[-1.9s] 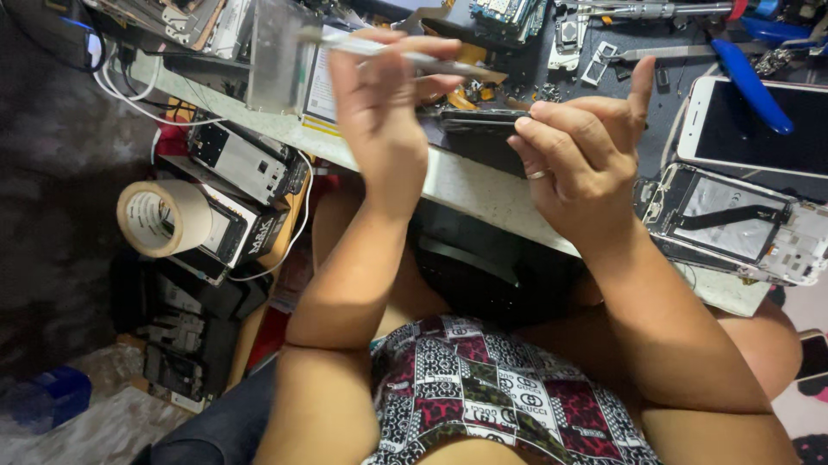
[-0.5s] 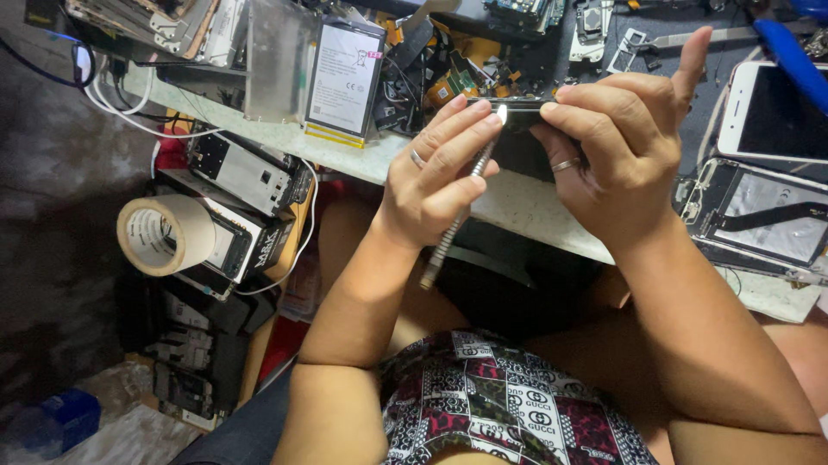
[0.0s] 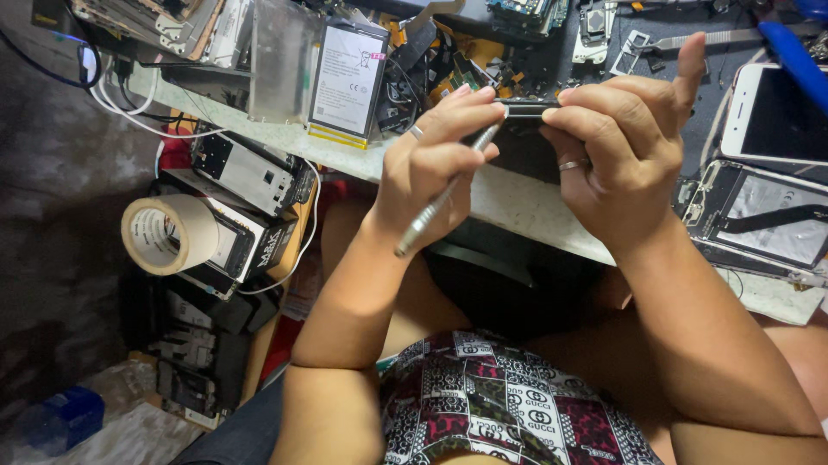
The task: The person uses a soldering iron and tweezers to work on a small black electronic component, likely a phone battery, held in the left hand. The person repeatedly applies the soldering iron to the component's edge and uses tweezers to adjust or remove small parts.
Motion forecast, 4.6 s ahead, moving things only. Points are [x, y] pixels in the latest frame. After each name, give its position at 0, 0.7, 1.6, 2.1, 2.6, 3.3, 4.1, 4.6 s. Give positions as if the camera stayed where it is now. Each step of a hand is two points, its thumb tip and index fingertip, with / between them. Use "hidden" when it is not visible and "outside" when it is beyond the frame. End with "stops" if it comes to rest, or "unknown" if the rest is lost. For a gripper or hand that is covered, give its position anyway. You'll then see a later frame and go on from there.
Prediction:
silver craft knife: [448, 189] [446, 186] [478, 195] [466, 191] [461, 155] [486, 193] [474, 171] [471, 175]
left hand: [498, 142]/[470, 142] [497, 154]/[464, 154] [505, 167]/[486, 179] [503, 152]/[488, 156] [506, 142]/[476, 135] [506, 171]/[479, 184] [517, 149]/[502, 143] [515, 151]/[493, 151]

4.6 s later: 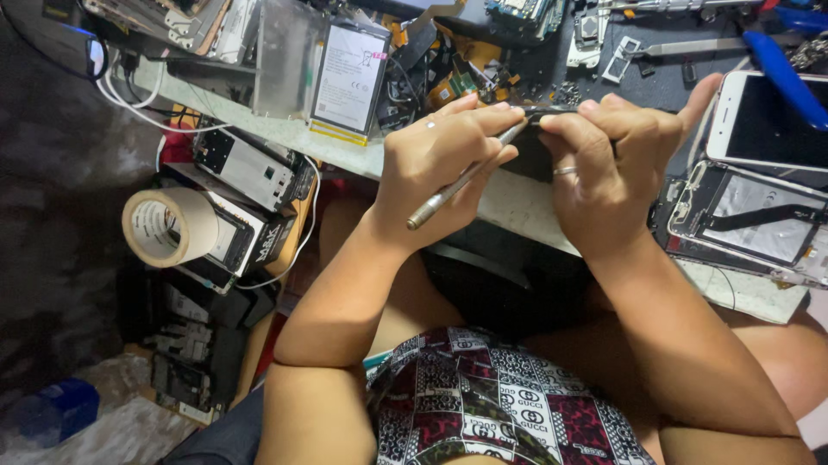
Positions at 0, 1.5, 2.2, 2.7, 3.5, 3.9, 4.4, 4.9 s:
silver craft knife: [470, 172] [488, 205] [509, 205] [485, 189] [468, 120] [481, 198] [440, 194] [439, 210]
left hand: [514, 148]/[492, 148] [532, 181]/[515, 164] [536, 170]/[516, 175] [540, 147]/[519, 135] [532, 117]/[506, 115] [532, 170]/[504, 156] [493, 157]/[465, 149] [477, 158]/[457, 162]
right hand: [540, 130]/[556, 122] [550, 128]/[559, 124] [557, 128]/[563, 123] [562, 129]/[565, 123] [548, 131]/[564, 123] stops

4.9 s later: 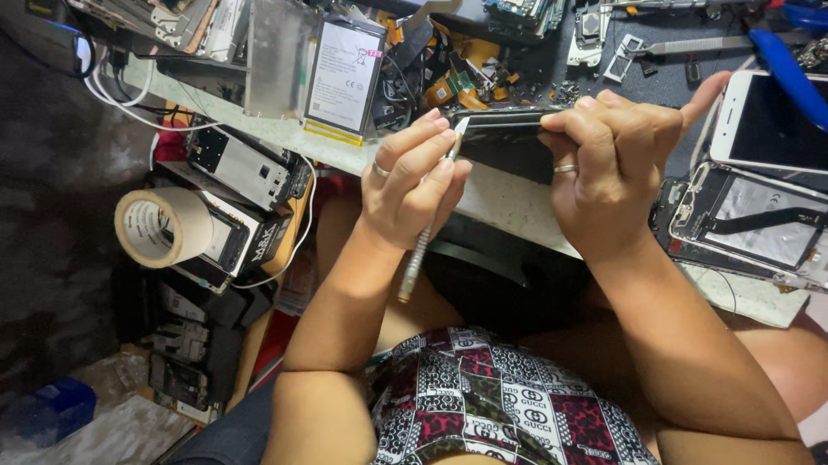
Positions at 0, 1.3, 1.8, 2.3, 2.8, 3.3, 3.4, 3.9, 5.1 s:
silver craft knife: [433, 209] [378, 144] [419, 204] [388, 179] [383, 168] [461, 146] [455, 141] [454, 133] [538, 176]
black phone screen assembly: [543, 123] [547, 115] [545, 116] [549, 114] [551, 122] [541, 115] [540, 114] [566, 117] [702, 83]
left hand: [472, 156]/[451, 161] [446, 120]/[433, 114] [457, 150]/[433, 152] [445, 138]/[421, 134] [456, 145]/[434, 135] [528, 135]/[499, 119] [523, 127]/[491, 108] [519, 121]/[483, 112] [608, 173]/[595, 148]
right hand: [545, 128]/[557, 120] [551, 124]/[558, 120] [561, 128]/[561, 118] [556, 126]/[561, 120] [553, 127]/[566, 121] [544, 128]/[547, 121] [541, 129]/[546, 123] [567, 137]/[646, 102] [724, 94]/outside

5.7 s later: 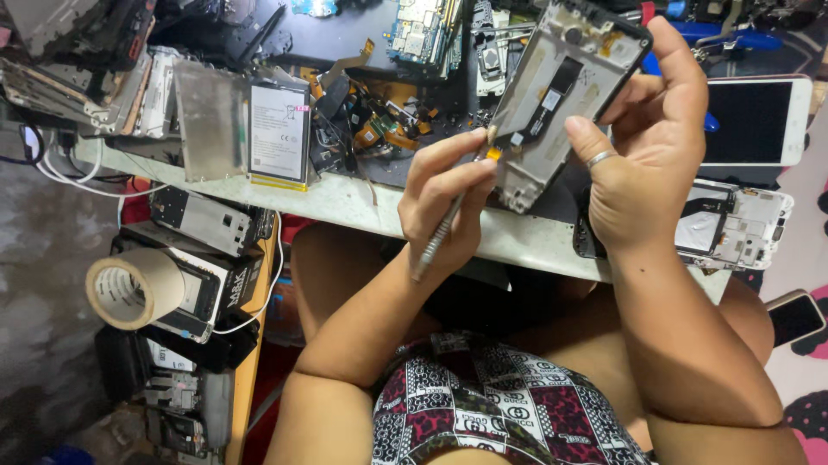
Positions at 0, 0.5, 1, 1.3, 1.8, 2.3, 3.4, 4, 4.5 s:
silver craft knife: [455, 203] [513, 240] [424, 185] [458, 188] [455, 191] [455, 194] [478, 226] [512, 234] [444, 189]
black phone screen assembly: [563, 103] [559, 108] [525, 103] [562, 101] [552, 101] [567, 98] [596, 110] stops
left hand: [503, 174]/[496, 161] [527, 209]/[526, 188] [456, 155]/[439, 157] [491, 159]/[480, 160] [487, 150]/[475, 155] [487, 152]/[474, 153] [520, 187]/[489, 197] [536, 186]/[519, 207] [506, 163]/[482, 159]
right hand: [562, 123]/[651, 35] [547, 151]/[640, 55] [509, 158]/[612, 63] [529, 135]/[648, 45] [517, 137]/[625, 52] [538, 143]/[641, 59] [558, 132]/[672, 72] [559, 134]/[672, 77] [550, 153]/[674, 78]

